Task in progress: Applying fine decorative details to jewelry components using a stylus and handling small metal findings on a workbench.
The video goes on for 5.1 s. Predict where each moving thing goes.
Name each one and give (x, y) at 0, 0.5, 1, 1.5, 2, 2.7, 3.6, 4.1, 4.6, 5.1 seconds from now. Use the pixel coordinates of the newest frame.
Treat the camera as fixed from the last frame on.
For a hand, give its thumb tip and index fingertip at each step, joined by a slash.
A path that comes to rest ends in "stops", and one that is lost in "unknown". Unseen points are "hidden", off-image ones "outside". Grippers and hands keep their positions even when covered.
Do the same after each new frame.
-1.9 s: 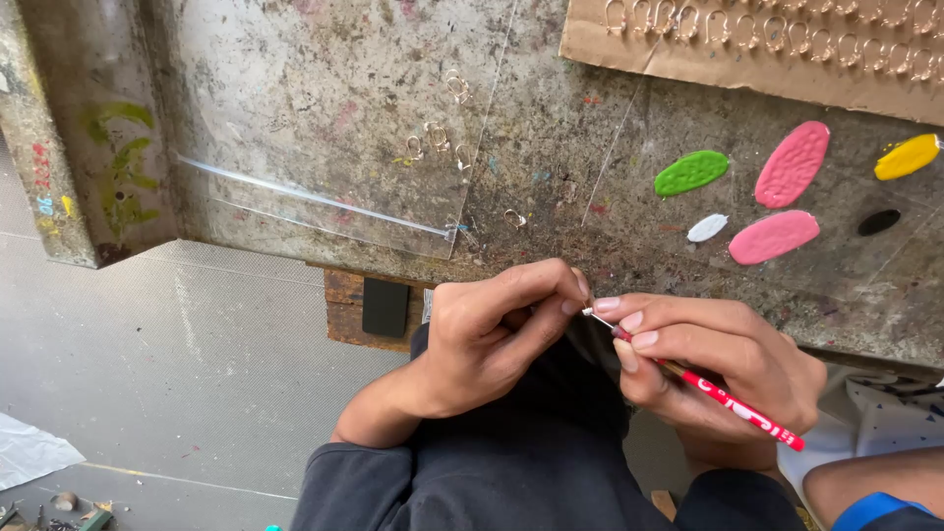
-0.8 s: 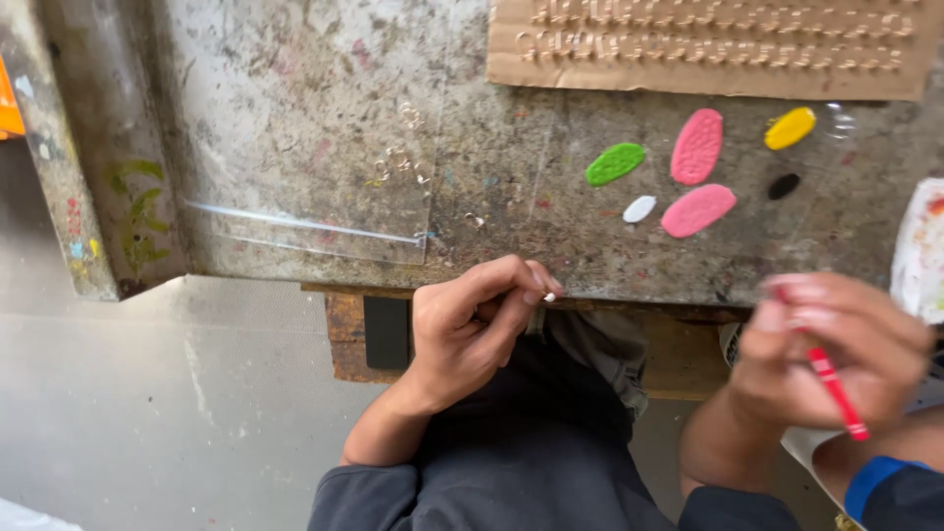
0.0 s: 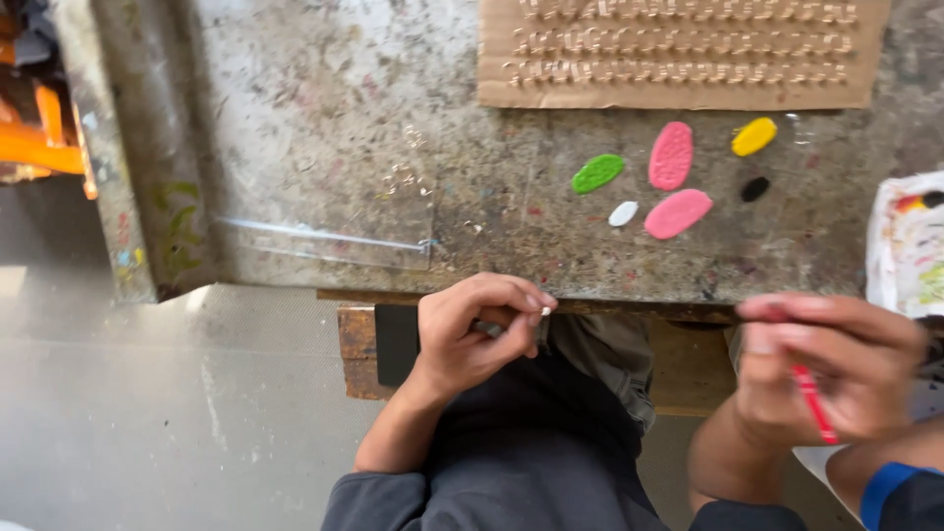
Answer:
red stylus with metal tip: (804, 381) (641, 333) (633, 336) (629, 335) stops
small gold ring finding: (544, 311) (538, 290) stops
left hand: (534, 308)/(530, 311) (533, 294)/(523, 295) stops
right hand: (771, 300)/(777, 336) (575, 306)/(587, 308) (573, 312)/(581, 313) (572, 311)/(581, 308) (569, 309)/(580, 307) (565, 311)/(578, 307) (568, 314)/(580, 309) (569, 308)/(582, 309) (568, 312)/(582, 310) (569, 317)/(583, 311)

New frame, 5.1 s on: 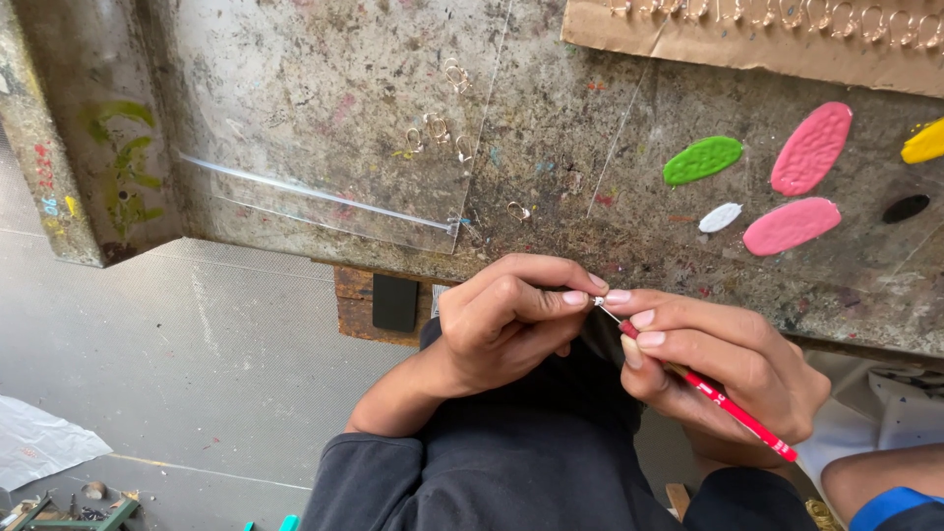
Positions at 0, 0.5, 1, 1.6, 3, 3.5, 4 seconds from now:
red stylus with metal tip: (702, 385) (703, 385) (701, 387) (703, 388) (717, 393) (725, 388) (714, 386)
right hand: (629, 347)/(652, 344) (630, 344)/(653, 344) (628, 351)/(650, 347) (632, 351)/(653, 349) (647, 352)/(671, 348) (644, 340)/(670, 350) (638, 334)/(661, 346)

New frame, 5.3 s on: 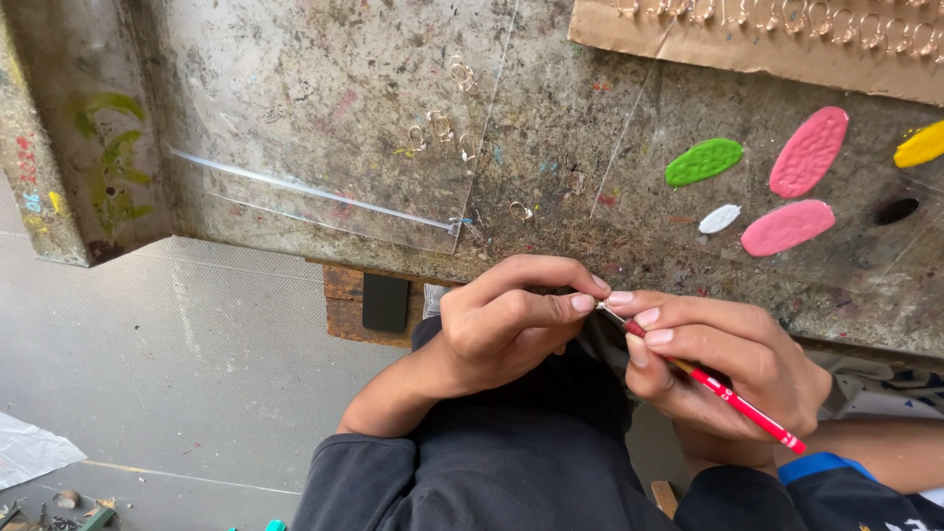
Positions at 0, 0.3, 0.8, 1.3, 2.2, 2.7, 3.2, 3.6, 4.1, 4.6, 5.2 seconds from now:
right hand: (636, 336)/(659, 344) (634, 336)/(658, 344) (638, 357)/(652, 344) (639, 340)/(662, 339) (637, 344)/(664, 344) (637, 341)/(661, 344) (639, 341)/(662, 343) (636, 341)/(662, 343) (637, 346)/(660, 346) (637, 341)/(664, 344) (638, 338)/(663, 343)

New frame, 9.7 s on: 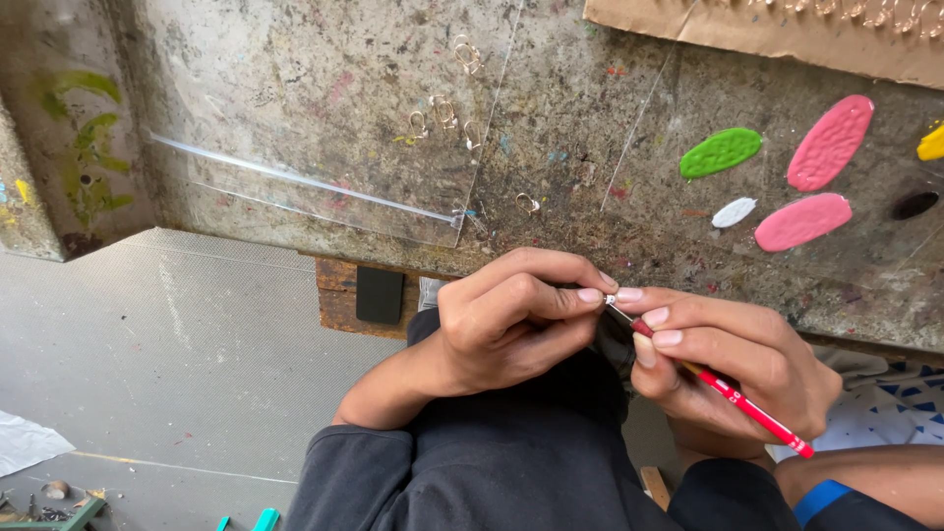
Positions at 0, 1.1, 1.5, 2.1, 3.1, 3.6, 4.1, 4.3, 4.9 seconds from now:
red stylus with metal tip: (717, 383) (838, 442) (847, 426) (816, 418) (823, 430) (821, 426) (807, 414) (798, 402) outside
small gold ring finding: (608, 298) (616, 328) (608, 352) (621, 420) outside outside outside stops
small gold ring finding: (528, 202) (528, 202) (528, 202) (528, 202) (528, 202) (528, 202) (528, 202) (528, 202) (560, 276)
left hand: (601, 312)/(585, 303) (577, 325)/(600, 324) (572, 333)/(593, 344) (555, 385)/(620, 406) outside outside outside (494, 242)/(513, 182) (536, 265)/(560, 276)
right hand: (642, 343)/(668, 346) (763, 366)/(795, 377) (789, 363)/(819, 370) (756, 354)/(794, 373) (764, 383)/(786, 383) (763, 378)/(787, 381) (739, 350)/(788, 369) (738, 344)/(779, 362) outside

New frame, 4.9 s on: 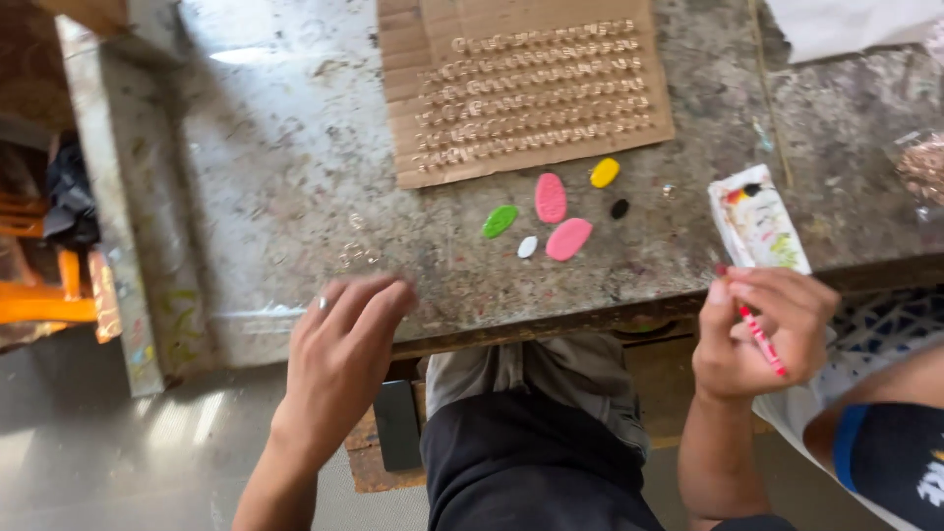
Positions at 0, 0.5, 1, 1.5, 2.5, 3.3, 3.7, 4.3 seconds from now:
red stylus with metal tip: (751, 322) (751, 322) (611, 259) (590, 240) (592, 246) (632, 286) (552, 331) (545, 330)
small gold ring finding: (445, 318) (471, 348) (478, 351) (477, 341) (480, 331) (484, 327) stops
left hand: (390, 296)/(409, 300) (460, 347)/(461, 353) (470, 357)/(461, 350) (460, 338)/(462, 339) (466, 325)/(466, 329) (470, 325)/(468, 325) (470, 320)/(470, 318) (472, 320)/(469, 316)
right hand: (732, 274)/(739, 290) (737, 290)/(758, 299) (578, 235)/(589, 241) (558, 220)/(571, 220) (562, 224)/(576, 226) (601, 269)/(613, 265) (503, 316)/(516, 321) (499, 316)/(510, 321)

